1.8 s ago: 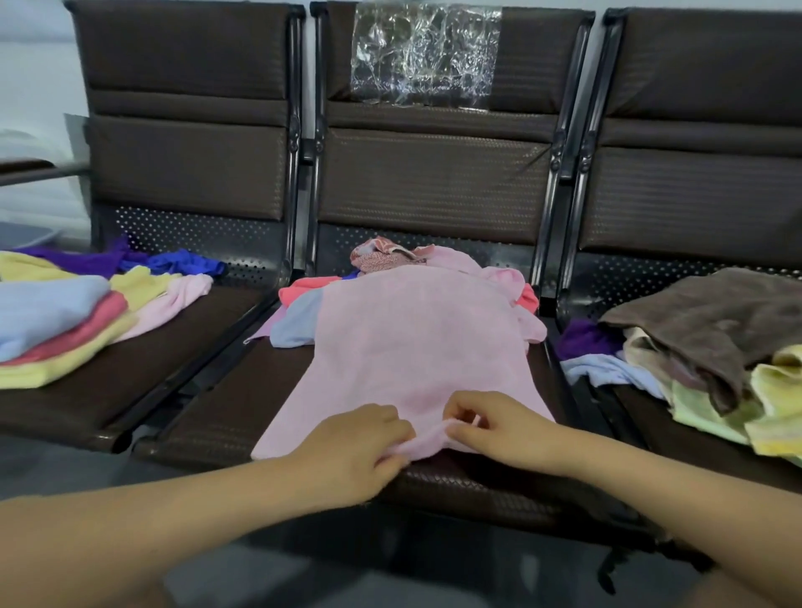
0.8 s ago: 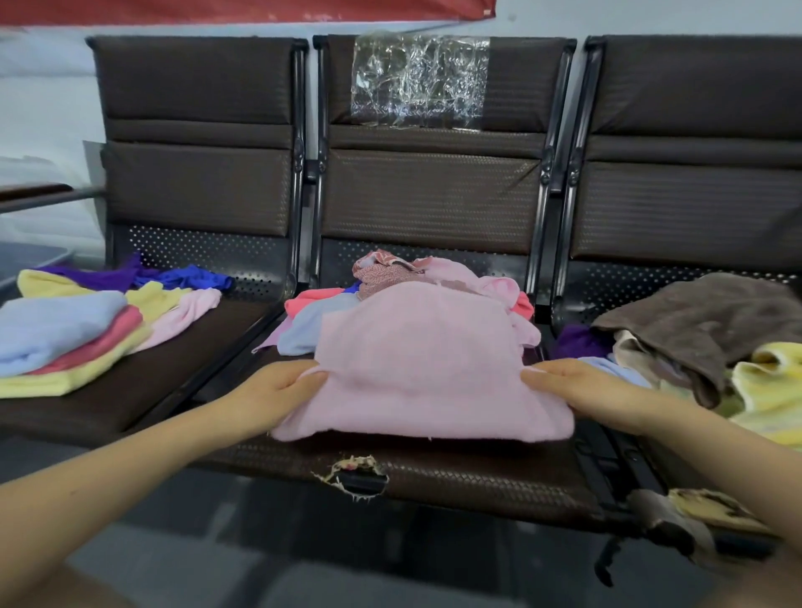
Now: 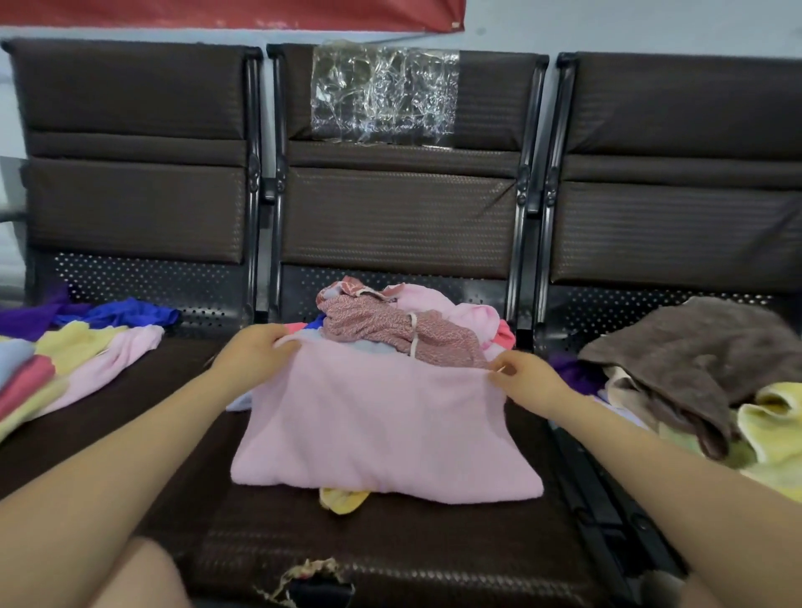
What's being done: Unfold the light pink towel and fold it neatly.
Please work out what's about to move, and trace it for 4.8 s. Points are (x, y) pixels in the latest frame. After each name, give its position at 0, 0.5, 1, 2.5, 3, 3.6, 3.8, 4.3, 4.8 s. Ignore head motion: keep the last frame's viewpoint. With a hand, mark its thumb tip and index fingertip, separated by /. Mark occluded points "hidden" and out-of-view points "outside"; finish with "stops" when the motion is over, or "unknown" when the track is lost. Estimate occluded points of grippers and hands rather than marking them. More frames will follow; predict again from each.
light pink towel: (388, 424) (391, 429) (392, 429) (396, 487) (398, 473) (378, 471) (374, 477) (299, 355) (76, 384)
left hand: (296, 337)/(297, 350) (298, 385)/(281, 388) (316, 394)/(275, 396) (329, 411)/(337, 429) (371, 390)/(375, 374) (322, 447)/(322, 455) (328, 436)/(333, 467) (227, 321)/(279, 359) outside
right hand: (489, 375)/(494, 380) (480, 411)/(489, 418) (475, 414)/(479, 415) (400, 395)/(388, 404) (450, 404)/(455, 424) (403, 434)/(406, 436) (375, 435)/(373, 432) (280, 285)/(290, 306) (105, 337)/(117, 343)

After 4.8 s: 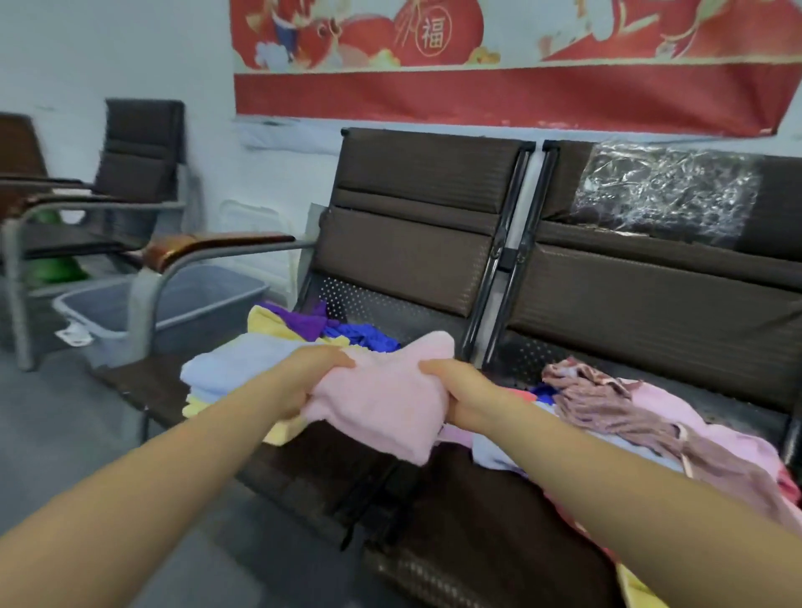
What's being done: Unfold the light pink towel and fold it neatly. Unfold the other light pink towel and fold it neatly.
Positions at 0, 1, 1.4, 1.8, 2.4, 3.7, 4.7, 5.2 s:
light pink towel: (382, 399) (331, 353) stops
light pink towel with tag: (362, 374) (359, 368) (360, 367) (369, 319) (364, 398) (619, 222) (726, 514) (677, 512)
left hand: (355, 366)/(352, 366) (329, 361)/(317, 341) (321, 353)/(313, 338) (326, 334)/(309, 326) (341, 404)/(347, 379) (537, 213)/(566, 245) (713, 534)/(741, 574) (614, 500)/(615, 539)
right hand: (418, 368)/(412, 373) (339, 385)/(349, 367) (378, 358)/(376, 364) (392, 279)/(397, 277) (362, 407)/(373, 411) (747, 31)/(705, 59) outside (709, 465)/(714, 453)

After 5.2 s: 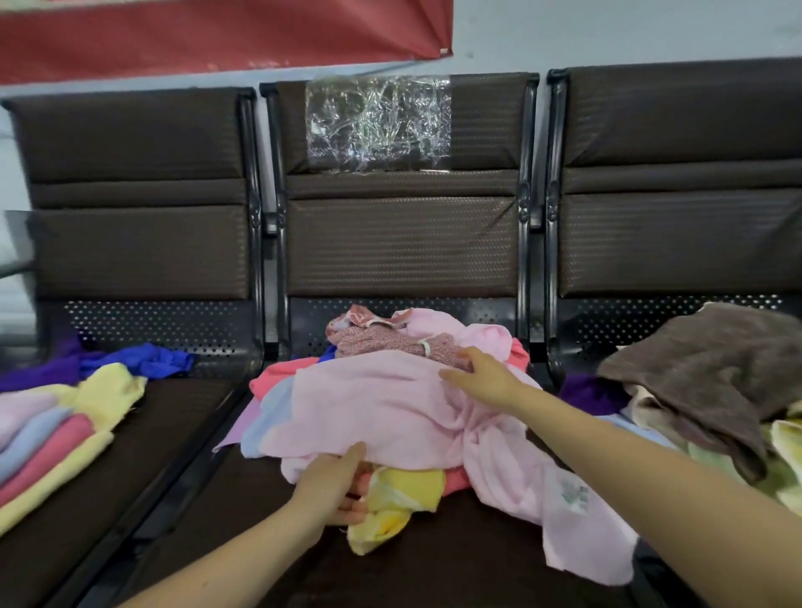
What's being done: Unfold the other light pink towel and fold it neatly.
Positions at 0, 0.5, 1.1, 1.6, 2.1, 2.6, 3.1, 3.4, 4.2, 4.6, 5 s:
light pink towel with tag: (420, 426) (433, 454) (391, 498) (398, 381) (430, 401) (423, 406) (461, 425) (462, 432) (423, 432) (422, 441) (402, 453)
left hand: (364, 442)/(372, 475) (293, 392)/(315, 380) (295, 461)/(305, 457) (248, 305)/(265, 306) (344, 364)/(346, 373) (404, 461)/(408, 469) (403, 416)/(431, 453) (453, 452)/(463, 442) (360, 431)/(358, 421) (427, 519)/(409, 513) (364, 488)/(324, 509)
right hand: (440, 373)/(450, 359) (442, 438)/(430, 440) (353, 429)/(385, 433) (472, 252)/(464, 252) (493, 352)/(494, 353) (458, 499)/(470, 481) (498, 389)/(482, 392) (490, 417)/(470, 411) (510, 465)/(522, 459) (479, 484)/(494, 480) (482, 492)/(493, 493)

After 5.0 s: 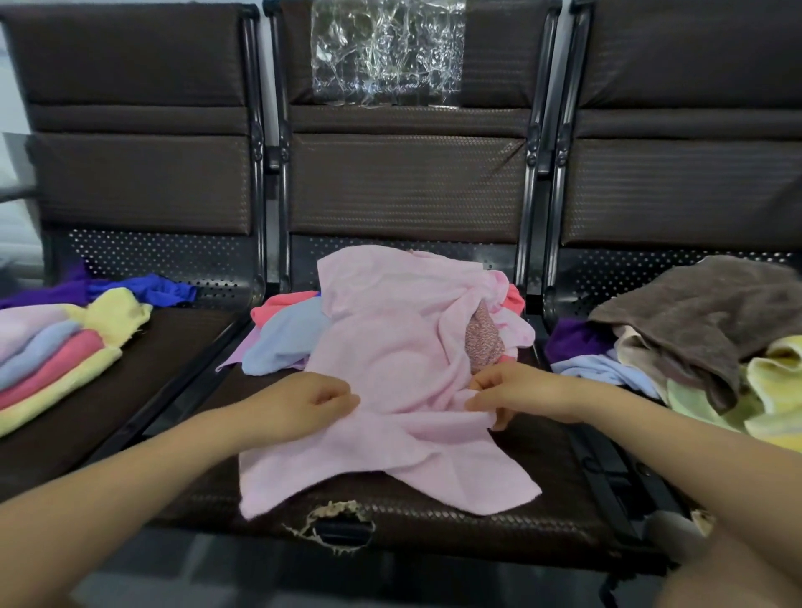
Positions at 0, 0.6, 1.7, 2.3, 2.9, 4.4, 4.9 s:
light pink towel with tag: (395, 370) (420, 378) (412, 337) (427, 339) (424, 339) (438, 448) (420, 398)
left hand: (357, 397)/(320, 413) (405, 464)/(402, 444) (408, 349)/(422, 359) (401, 339)/(382, 357) (352, 315)/(357, 329) (366, 410)/(353, 439) (323, 311)/(323, 325)
right hand: (468, 408)/(478, 409) (537, 352)/(534, 356) (422, 382)/(427, 388) (476, 357)/(510, 366) (494, 325)/(491, 333) (510, 425)/(496, 430) (498, 329)/(516, 339)

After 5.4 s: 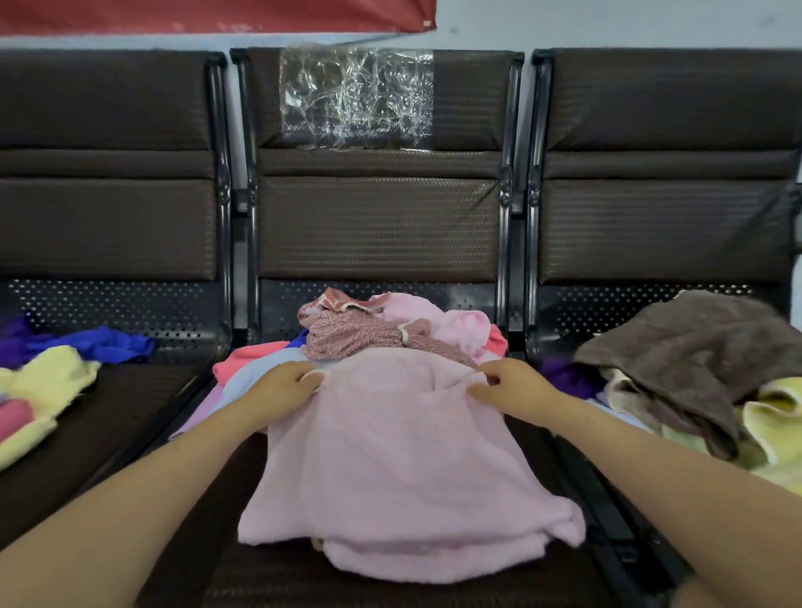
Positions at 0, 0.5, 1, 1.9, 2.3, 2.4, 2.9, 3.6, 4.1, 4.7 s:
light pink towel with tag: (403, 461) (399, 463) (414, 459) (397, 283) (378, 372) (380, 399) (375, 434) (380, 444) (365, 452) (357, 449)
left hand: (314, 372)/(316, 392) (304, 392)/(295, 407) (338, 371)/(341, 376) (101, 20)/(131, 21) (101, 38)/(124, 34) (182, 175)/(205, 183) (247, 304)/(263, 307) (295, 454)/(298, 434) (202, 569)/(190, 585) (181, 522)/(201, 517)
right hand: (473, 388)/(497, 394) (485, 387)/(488, 401) (510, 387)/(507, 392) outside/(634, 54) (619, 76)/(608, 84) (564, 174)/(553, 187) (467, 307)/(465, 309) (484, 438)/(492, 437) (462, 495)/(475, 492) (458, 463)/(451, 452)

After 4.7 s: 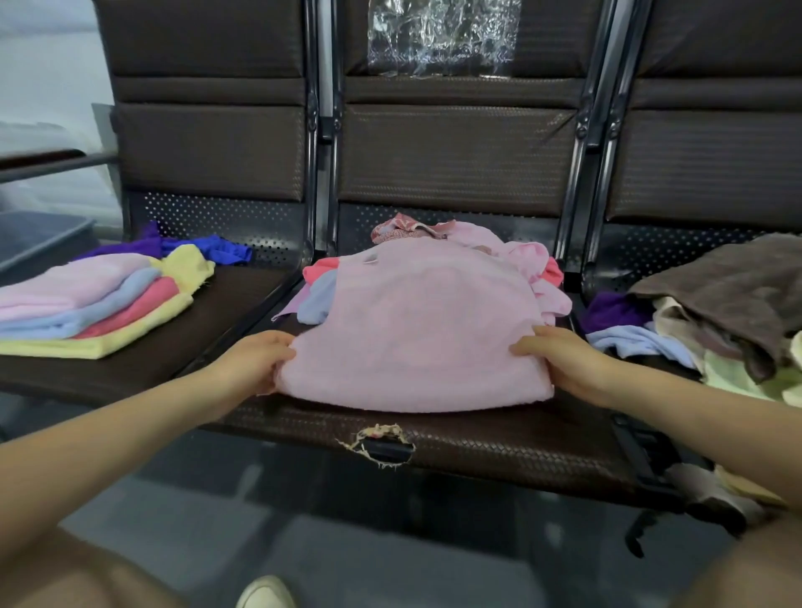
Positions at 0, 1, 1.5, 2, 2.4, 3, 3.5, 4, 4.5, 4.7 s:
light pink towel with tag: (424, 328) (438, 341) (431, 335) (430, 307) (443, 302) (437, 329) (440, 355) (433, 335) stops
left hand: (295, 358)/(309, 357) (303, 385)/(309, 369) (400, 420)/(408, 387) (413, 347)/(413, 353) (367, 308)/(351, 322) (324, 334)/(324, 348) (331, 309)/(332, 330) (336, 258)/(347, 267) (329, 291)/(324, 295) (319, 306)/(316, 328)
right hand: (505, 349)/(499, 346) (570, 417)/(622, 427) (486, 410)/(482, 405) (461, 346)/(473, 339) (544, 306)/(553, 319) (548, 341)/(530, 357) (549, 309)/(539, 327) (528, 273)/(520, 295) (533, 304)/(542, 341) (516, 321)/(530, 335)

